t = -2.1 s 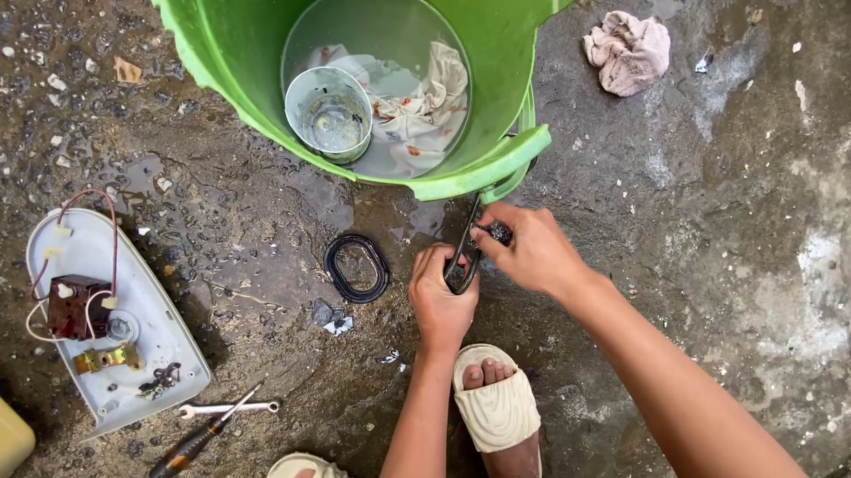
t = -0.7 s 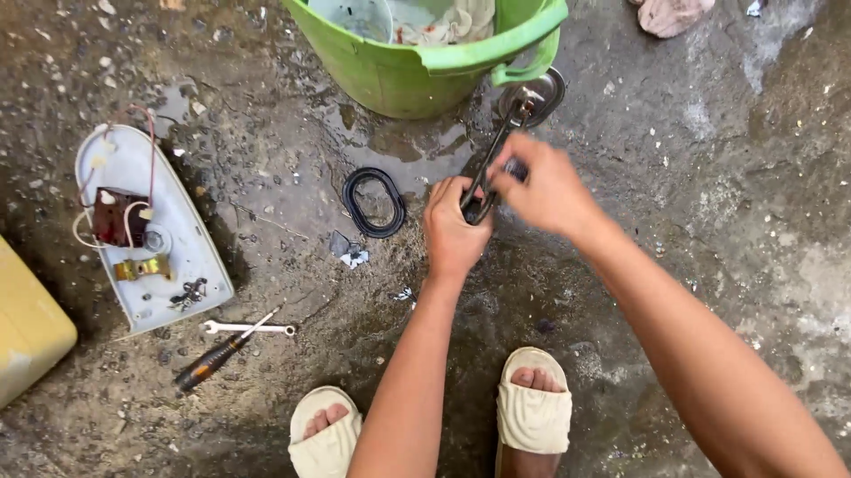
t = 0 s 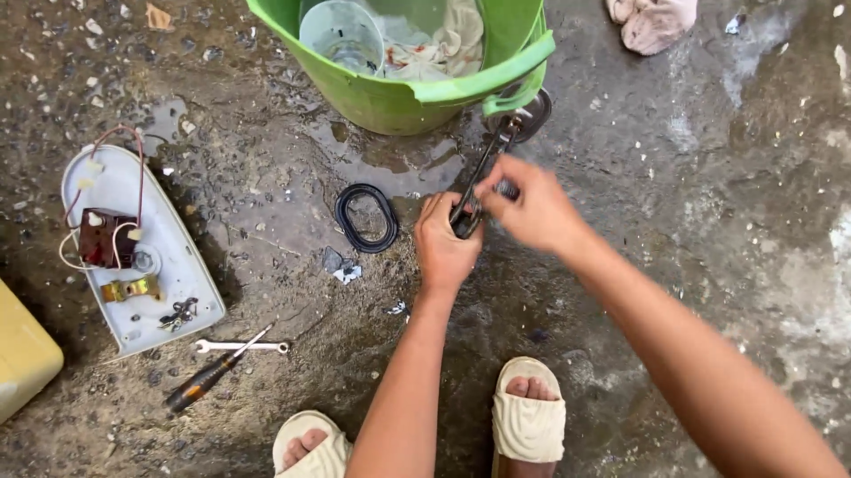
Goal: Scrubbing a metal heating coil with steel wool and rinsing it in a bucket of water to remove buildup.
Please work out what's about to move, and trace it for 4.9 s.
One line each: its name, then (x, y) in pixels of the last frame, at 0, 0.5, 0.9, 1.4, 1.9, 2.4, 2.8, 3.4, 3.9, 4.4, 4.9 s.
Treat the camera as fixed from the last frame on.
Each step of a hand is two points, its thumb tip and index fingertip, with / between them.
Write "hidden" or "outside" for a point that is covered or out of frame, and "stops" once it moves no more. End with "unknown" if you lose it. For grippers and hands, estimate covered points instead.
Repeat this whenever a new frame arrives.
metal heating element with oval flange: (492, 159) (493, 158) (493, 159) (505, 156) stops
steel wool pad: (504, 190) (511, 184) (527, 146) (520, 176) (516, 198) (518, 188) (510, 213) (519, 180) (516, 162) (508, 178) (512, 181)
right hand: (484, 197)/(486, 190) (488, 185)/(493, 183) (503, 150)/(509, 158) (505, 167)/(507, 172) (496, 190)/(498, 196) (503, 176)/(505, 185) (491, 205)/(495, 212) (510, 176)/(512, 181) (515, 155)/(515, 160) (526, 161)/(512, 164) (510, 193)/(517, 170)

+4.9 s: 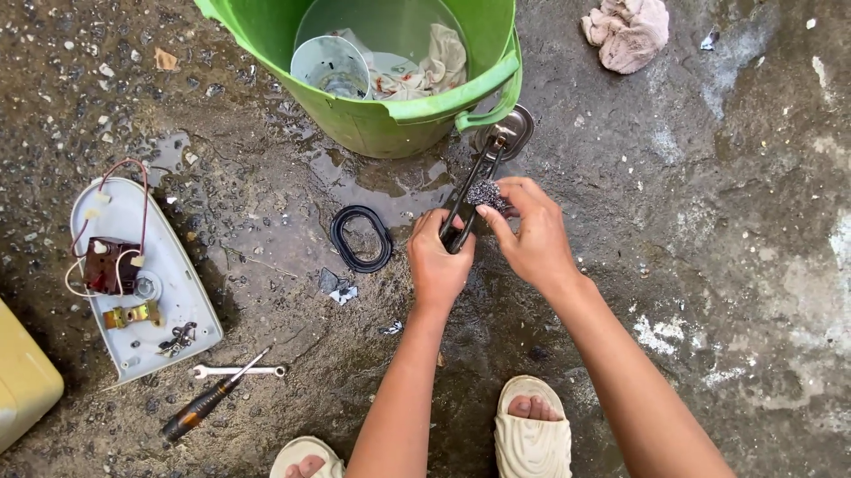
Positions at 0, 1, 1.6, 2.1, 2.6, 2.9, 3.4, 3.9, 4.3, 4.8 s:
steel wool pad: (485, 195) (484, 219) (489, 210) (501, 202) (492, 209) (502, 208) (498, 217) (485, 228) (492, 220) (478, 230)
right hand: (484, 206)/(491, 185) (481, 225)/(479, 207) (477, 216)/(483, 210) (485, 202)/(491, 194) (480, 208)/(488, 205) (485, 204)/(491, 202) (483, 211)/(486, 209) (476, 232)/(478, 228) (479, 212)/(482, 216) (474, 234)/(471, 233)

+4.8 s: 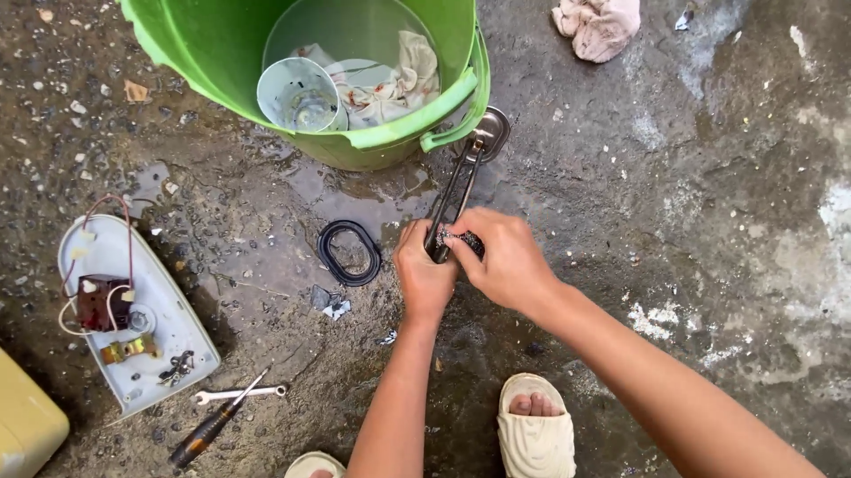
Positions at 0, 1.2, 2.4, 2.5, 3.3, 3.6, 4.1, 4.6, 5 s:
steel wool pad: (461, 240) (487, 160) (495, 170) (491, 165) (483, 222) (491, 204) (495, 201) (491, 173) (488, 198)
right hand: (458, 245)/(455, 243) (482, 167)/(485, 162) (487, 167)/(488, 170) (487, 165)/(490, 168) (474, 219)/(473, 219) (476, 200)/(479, 202) (478, 191)/(479, 194) (482, 171)/(485, 170) (478, 197)/(481, 197)

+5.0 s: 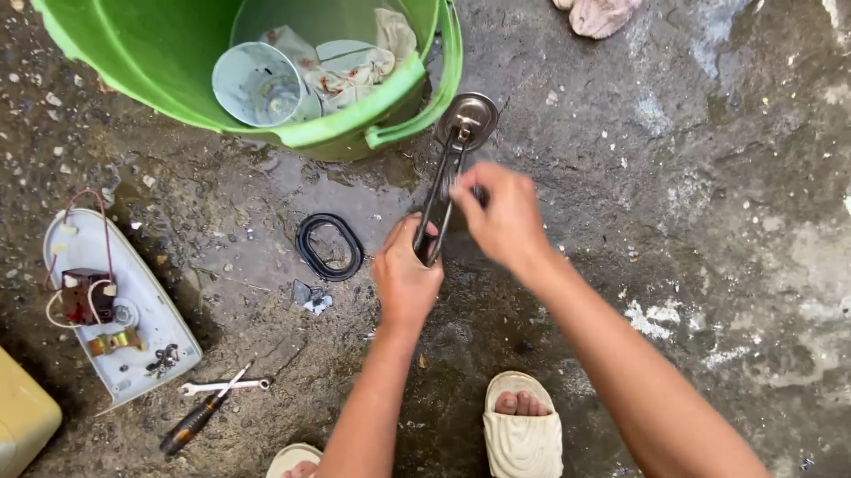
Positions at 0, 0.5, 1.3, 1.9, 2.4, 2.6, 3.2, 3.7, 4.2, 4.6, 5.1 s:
metal heating element with oval flange: (448, 177) (457, 178) (491, 216) (492, 226) (492, 224) (496, 227) stops
steel wool pad: (469, 194) (482, 182) (511, 228) (513, 258) (513, 241) (518, 232) (516, 246) (514, 235) (516, 228) (516, 234) (519, 251)
left hand: (434, 243)/(432, 235) (441, 246)/(443, 239) (501, 273)/(472, 253) (483, 289)/(482, 240) (474, 288)/(487, 237) (478, 292)/(488, 239) stops
right hand: (459, 194)/(463, 193) (469, 182)/(472, 178) (499, 227)/(498, 217) (499, 251)/(498, 248) (498, 238)/(502, 235) (504, 224)/(503, 220) (503, 241)/(504, 237) (503, 229)/(502, 224) (503, 221)/(501, 217) (501, 227)/(503, 220) (505, 245)/(503, 239)

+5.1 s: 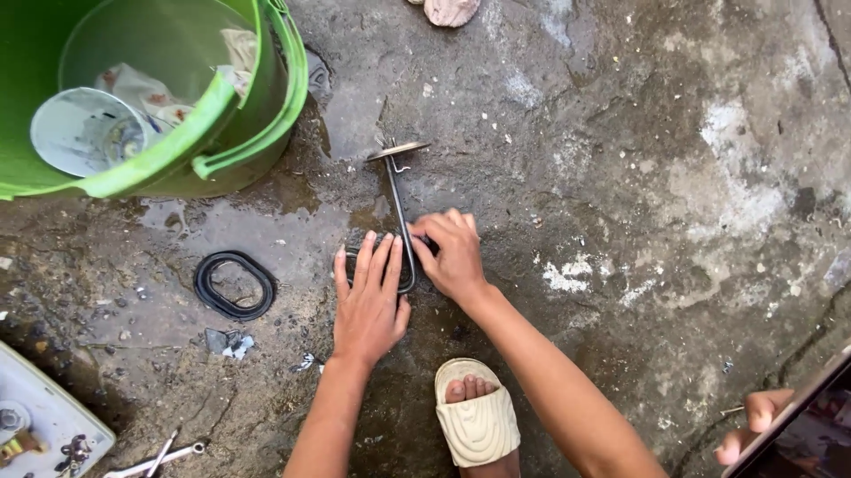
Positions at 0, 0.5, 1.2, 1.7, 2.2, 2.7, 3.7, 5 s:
steel wool pad: (425, 242) (426, 244) (428, 248) (428, 248) (424, 238) (424, 225) (426, 235) (428, 244)
right hand: (411, 239)/(408, 235) (411, 242)/(408, 238) (415, 248)/(411, 242) (413, 244)/(411, 242) (414, 238)/(410, 233) (412, 221)/(408, 216) (414, 233)/(412, 228) (416, 240)/(412, 237)

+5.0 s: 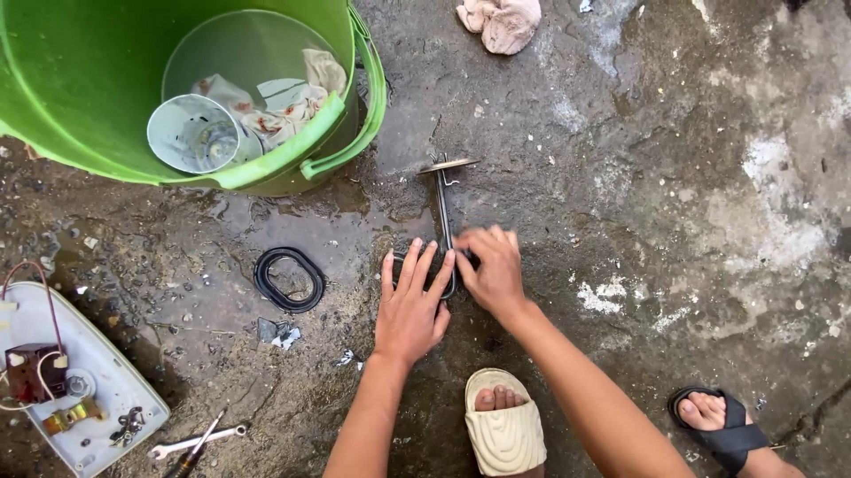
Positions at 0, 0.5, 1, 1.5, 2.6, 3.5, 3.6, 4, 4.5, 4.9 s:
steel wool pad: (468, 256) (471, 258) (464, 216) (468, 250) (465, 253) (465, 256) (456, 213) (457, 218) (461, 243) (465, 281)
left hand: (439, 302)/(452, 252) (441, 303)/(453, 253) (443, 305)/(453, 253) (442, 305)/(452, 255) (445, 308)/(453, 255) (449, 309)/(452, 256) (448, 309)/(451, 256) (451, 315)/(442, 268) (455, 302)/(439, 300) (452, 301)/(435, 298)
right hand: (457, 252)/(454, 248) (460, 252)/(457, 250) (452, 213)/(452, 209) (455, 246)/(456, 244) (457, 251)/(455, 247) (455, 252)/(458, 250) (445, 210)/(448, 208) (448, 215)/(453, 215) (452, 239)/(453, 240) (457, 276)/(461, 280)

